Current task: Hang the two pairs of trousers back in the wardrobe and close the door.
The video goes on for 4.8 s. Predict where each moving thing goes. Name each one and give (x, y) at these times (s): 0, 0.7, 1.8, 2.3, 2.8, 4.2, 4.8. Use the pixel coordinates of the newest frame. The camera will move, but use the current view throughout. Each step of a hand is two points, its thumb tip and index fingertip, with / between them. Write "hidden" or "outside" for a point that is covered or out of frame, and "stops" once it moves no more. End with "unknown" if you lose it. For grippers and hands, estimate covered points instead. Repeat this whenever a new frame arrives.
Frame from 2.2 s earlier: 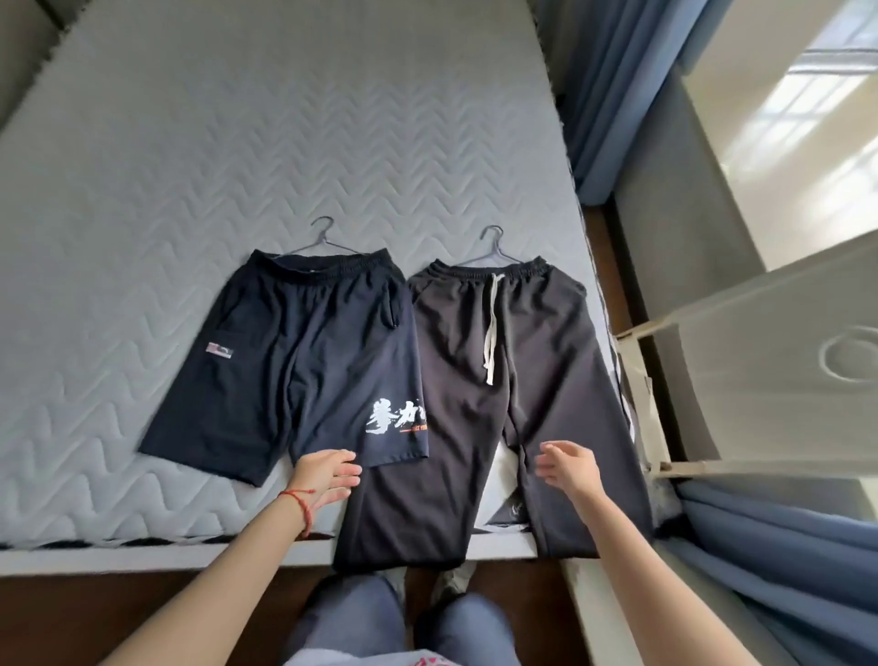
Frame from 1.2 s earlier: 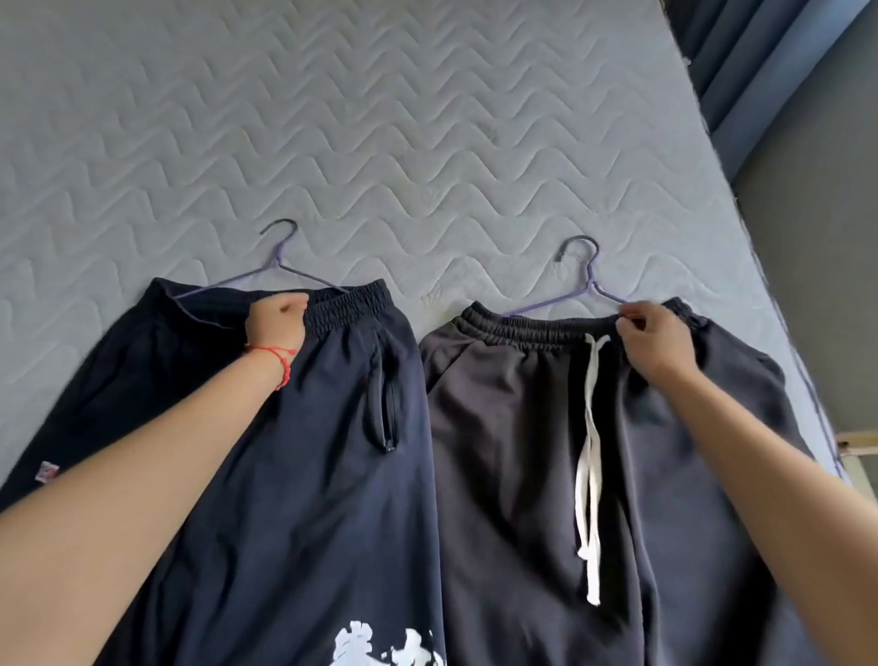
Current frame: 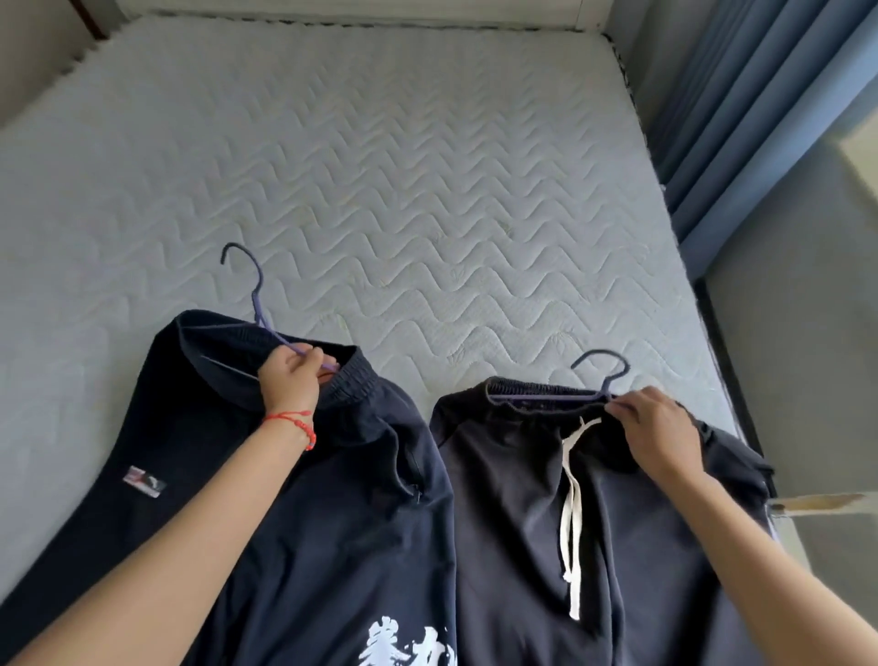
navy shorts on a purple hanger: (281, 529) outside hidden hidden hidden hidden hidden
black drawstring trousers on a purple hanger: (597, 549) (557, 651) hidden hidden hidden outside outside
left hand: (316, 351)/(316, 351) outside unknown
right hand: (610, 402)/(613, 406) (588, 585)/outside unknown

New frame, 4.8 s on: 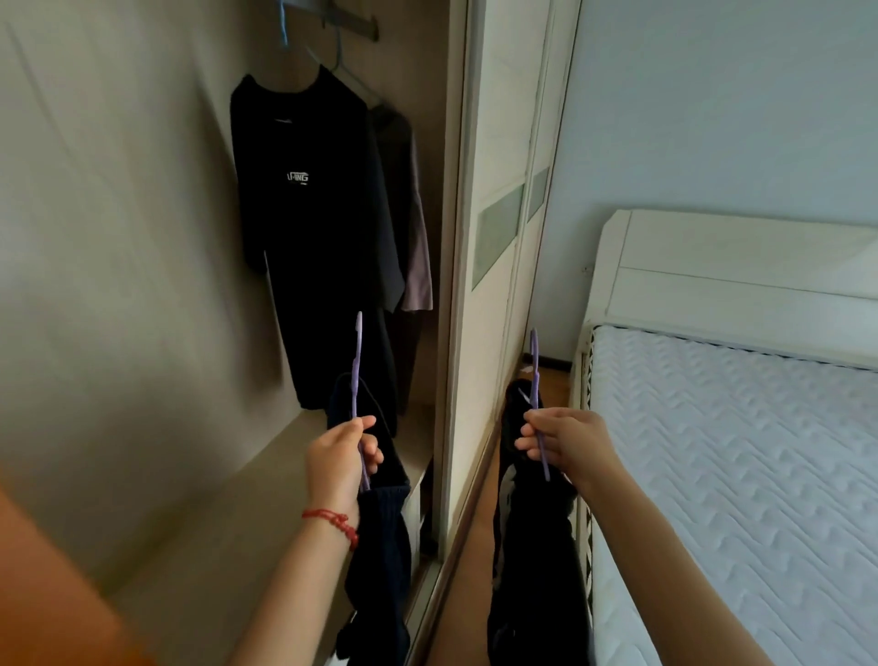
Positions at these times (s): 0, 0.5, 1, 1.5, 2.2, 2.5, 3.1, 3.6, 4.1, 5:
navy shorts on a purple hanger: (373, 563) (363, 461) (310, 339) (247, 205) (205, 166) (192, 167) (172, 171) (193, 179) (218, 179) (252, 205)
black drawstring trousers on a purple hanger: (538, 570) (480, 437) (426, 307) (360, 190) (278, 166) (258, 178) (247, 185) (263, 189) (276, 189) (314, 207)
left hand: (356, 420)/(378, 421) (325, 350)/(342, 346) (248, 221)/(268, 217) (175, 60)/(206, 69) outside/(150, 5) outside/(133, 7) outside outside/(115, 7) (128, 4)/(150, 31) (215, 64)/(218, 91)
right hand: (528, 413)/(522, 419) (444, 328)/(444, 332) (352, 194)/(351, 199) (284, 55)/(284, 59) outside (209, 32)/(208, 35) (200, 29)/(212, 36) (213, 30)/(231, 45) (251, 47)/(245, 42) (451, 95)/(464, 68)

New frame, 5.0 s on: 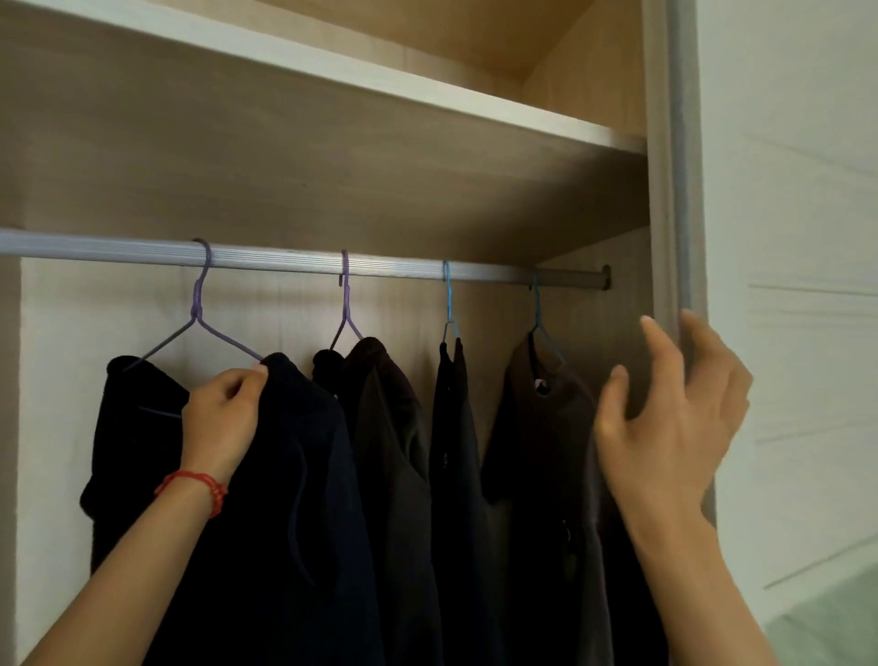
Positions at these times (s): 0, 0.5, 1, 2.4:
navy shorts on a purple hanger: (247, 529) (236, 536) (168, 621) hidden
white sliding wardrobe door: (793, 371) (780, 345) (695, 367) hidden
left hand: (266, 362)/(276, 385) (257, 382)/(265, 382) (118, 387)/(121, 338) unknown
right hand: (623, 369)/(651, 322) (669, 382)/(745, 345) (577, 390)/(663, 341) unknown

